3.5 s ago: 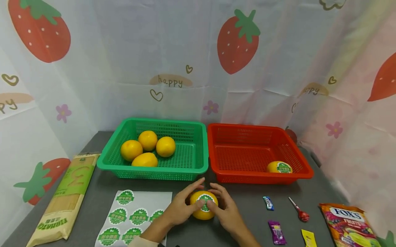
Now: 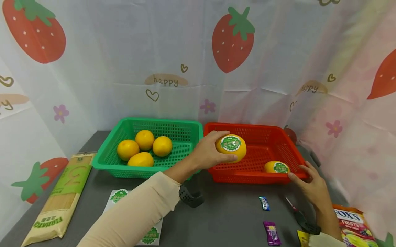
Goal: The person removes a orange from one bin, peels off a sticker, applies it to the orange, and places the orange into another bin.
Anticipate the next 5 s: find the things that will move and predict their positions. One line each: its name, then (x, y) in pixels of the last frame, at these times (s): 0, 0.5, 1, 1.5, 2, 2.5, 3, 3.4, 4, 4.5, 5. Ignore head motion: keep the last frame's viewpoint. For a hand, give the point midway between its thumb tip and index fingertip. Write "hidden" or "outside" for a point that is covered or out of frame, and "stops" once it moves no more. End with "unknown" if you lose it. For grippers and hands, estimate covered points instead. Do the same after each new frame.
orange with green sticker: (231, 148) (246, 149) (249, 160) (254, 166) stops
left hand: (230, 143) (243, 145) (245, 156) (248, 161) (248, 158) (238, 144) (213, 135) (186, 132) (146, 133) (114, 144) (113, 153)

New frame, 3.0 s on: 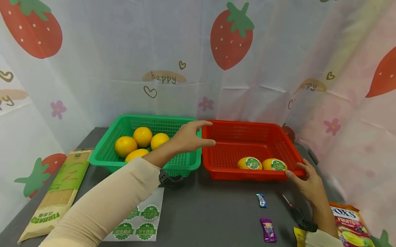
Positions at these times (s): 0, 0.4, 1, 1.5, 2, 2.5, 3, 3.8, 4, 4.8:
left hand: (211, 133) (183, 129) (143, 130) (111, 141) (111, 150) stops
right hand: (284, 163) (283, 163) (283, 163) (283, 164) (283, 164) (279, 153) (239, 138) (182, 128) (174, 129) (164, 133)

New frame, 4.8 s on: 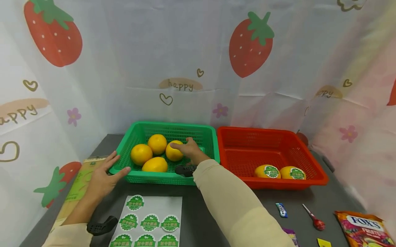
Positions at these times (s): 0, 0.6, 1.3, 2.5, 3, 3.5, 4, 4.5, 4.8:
yellow orange: (175, 151) (176, 150) (196, 149) (217, 214) stops
round green and white sticker: (135, 202) (135, 202) (135, 202) (135, 202) (135, 202) (135, 202) (136, 204) (134, 200) (148, 195)
left hand: (127, 158) (127, 158) (127, 158) (125, 157) (129, 180) (135, 190) (137, 194) (135, 189) (146, 185)
right hand: (179, 139) (177, 143) (195, 143) (217, 203) stops

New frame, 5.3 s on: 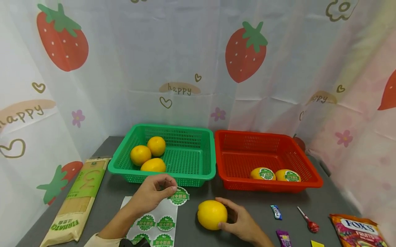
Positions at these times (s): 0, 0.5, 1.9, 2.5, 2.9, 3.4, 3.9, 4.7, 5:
yellow orange: (212, 215) (212, 215) (213, 215) (212, 215) (212, 215) (214, 214) (215, 212) (237, 162) (242, 162)
round green and white sticker: (179, 196) (206, 205) (214, 210) (214, 211) (214, 210) (215, 208) (215, 205) (236, 154) (242, 155)
left hand: (176, 184) (202, 191) (219, 203) (212, 193) (211, 199) (216, 203) (215, 206) (235, 158) (240, 159)
right hand: (213, 204) (213, 203) (215, 200) (212, 200) (229, 193) (278, 160) (291, 163) (293, 170) (293, 170)

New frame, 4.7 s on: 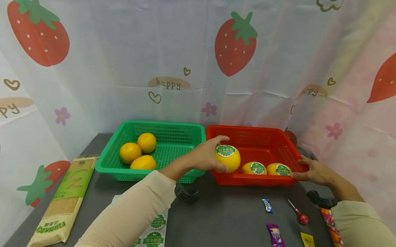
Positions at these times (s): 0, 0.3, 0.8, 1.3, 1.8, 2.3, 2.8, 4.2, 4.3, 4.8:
yellow orange: (227, 158) (234, 158) (229, 168) stops
round green and white sticker: (226, 150) (234, 151) (231, 165) stops
left hand: (226, 155) (231, 154) (224, 163) (221, 149) (193, 132) (161, 132) (133, 137) unknown
right hand: (284, 164) (284, 164) (284, 164) (284, 164) (284, 165) (284, 165) (284, 165) (233, 134) (224, 133) (186, 136)

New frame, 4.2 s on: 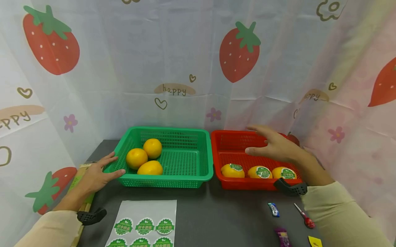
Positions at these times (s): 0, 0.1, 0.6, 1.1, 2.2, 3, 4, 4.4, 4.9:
yellow orange: (150, 169) (150, 169) (150, 169) (150, 169) (150, 168) (154, 166) (197, 184) (208, 204) (210, 211)
right hand: (240, 138) (231, 137) (193, 140) (169, 146) (152, 164) (156, 162) (196, 177) (207, 194) (208, 201)

